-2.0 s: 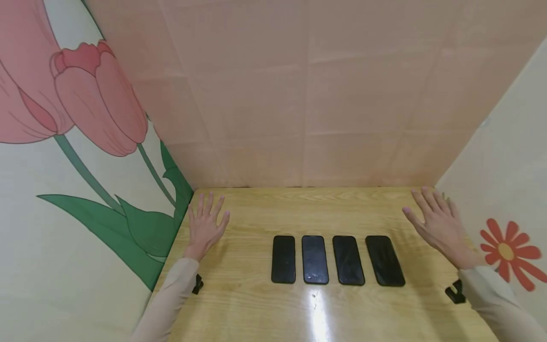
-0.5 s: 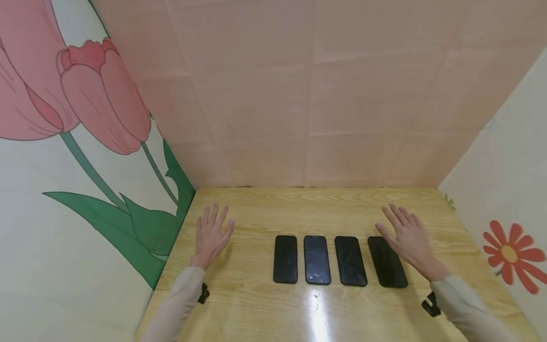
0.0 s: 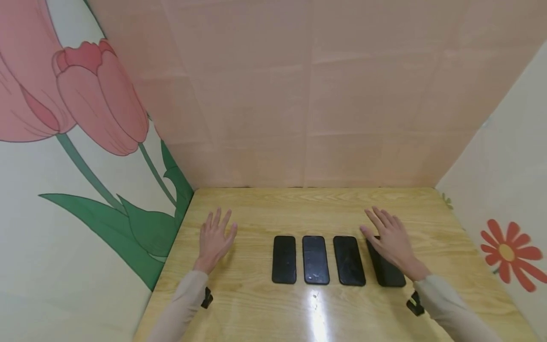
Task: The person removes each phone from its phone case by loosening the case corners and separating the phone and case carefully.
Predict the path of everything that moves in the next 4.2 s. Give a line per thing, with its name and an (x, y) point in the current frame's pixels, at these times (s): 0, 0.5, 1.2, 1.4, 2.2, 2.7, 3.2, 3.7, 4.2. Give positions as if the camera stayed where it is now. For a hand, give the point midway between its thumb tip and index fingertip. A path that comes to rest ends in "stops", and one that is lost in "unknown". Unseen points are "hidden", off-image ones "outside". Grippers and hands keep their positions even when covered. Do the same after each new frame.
left hand: (243, 218) (247, 221) (254, 228) (256, 230) (265, 237) (272, 243) (278, 249) (285, 251) (289, 251)
right hand: (374, 221) (360, 225) (340, 234) (335, 237) (314, 245) (304, 247) (299, 249) stops

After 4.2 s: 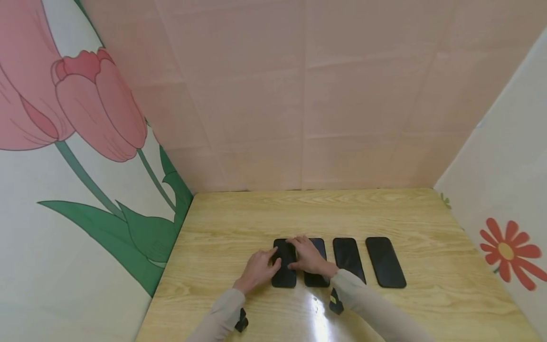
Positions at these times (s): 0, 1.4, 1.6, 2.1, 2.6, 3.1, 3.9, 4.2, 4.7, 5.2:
black smartphone: (285, 262) (287, 257) (288, 255) (291, 251) (300, 248) (302, 251) (295, 246) (292, 243) (293, 238) (293, 238)
black phone case: (285, 262) (287, 257) (288, 255) (291, 251) (300, 248) (302, 251) (295, 246) (292, 243) (293, 238) (293, 238)
left hand: (288, 253) (286, 245) (290, 247) (293, 246) (305, 243) (306, 243) (297, 239) (295, 238) (295, 234) (295, 231)
right hand: (297, 253) (300, 244) (303, 241) (306, 234) (318, 230) (322, 233) (312, 230) (313, 237) (318, 242) (320, 242)

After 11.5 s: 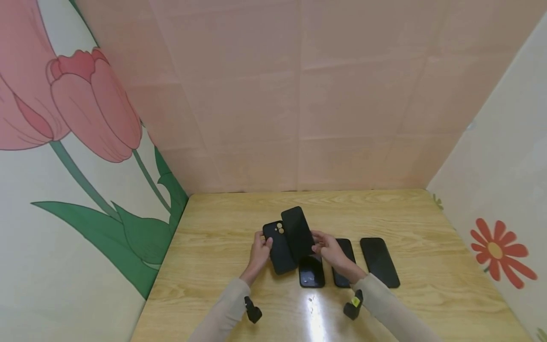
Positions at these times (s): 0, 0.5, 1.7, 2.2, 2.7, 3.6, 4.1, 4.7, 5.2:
black smartphone: (298, 233) (303, 225) (306, 218) stops
black phone case: (279, 248) (280, 254) (282, 260) (282, 261) (281, 263) stops
left hand: (278, 235) (280, 239) (284, 243) (282, 245) (282, 247) (281, 249) (279, 251) stops
right hand: (322, 240) (323, 233) (323, 224) (323, 224) (323, 221) (325, 237) (325, 243) stops

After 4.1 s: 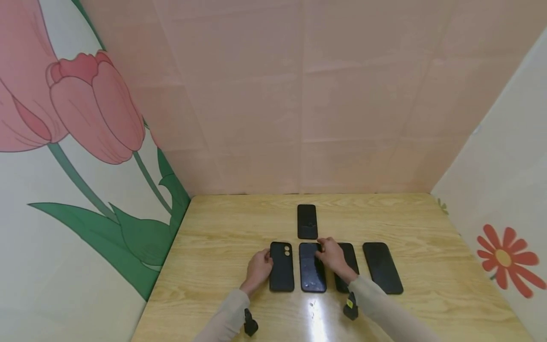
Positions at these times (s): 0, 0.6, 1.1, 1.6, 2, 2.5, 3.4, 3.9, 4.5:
dark smartphone in a black case: (312, 267) (312, 267) (311, 266) (311, 267) (312, 267) (313, 268) (309, 265) (304, 263) (302, 260)
left hand: (281, 254) (279, 255) (279, 256) (280, 253) (281, 254) (284, 254) (298, 248) (304, 249) (305, 258)
right hand: (328, 247) (325, 249) (325, 247) (327, 246) (328, 242) (330, 241) (326, 238) (322, 237) (319, 234)

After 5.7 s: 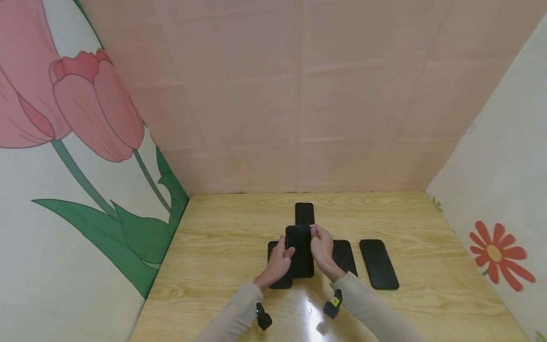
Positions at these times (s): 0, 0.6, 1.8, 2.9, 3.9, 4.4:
dark smartphone in a black case: (300, 251) (298, 251) (293, 248) (291, 236) stops
left hand: (304, 246) (302, 245) (296, 243) (295, 232) (291, 232) (289, 232)
right hand: (320, 230) (318, 230) (312, 229) (318, 240) (313, 243) (311, 240)

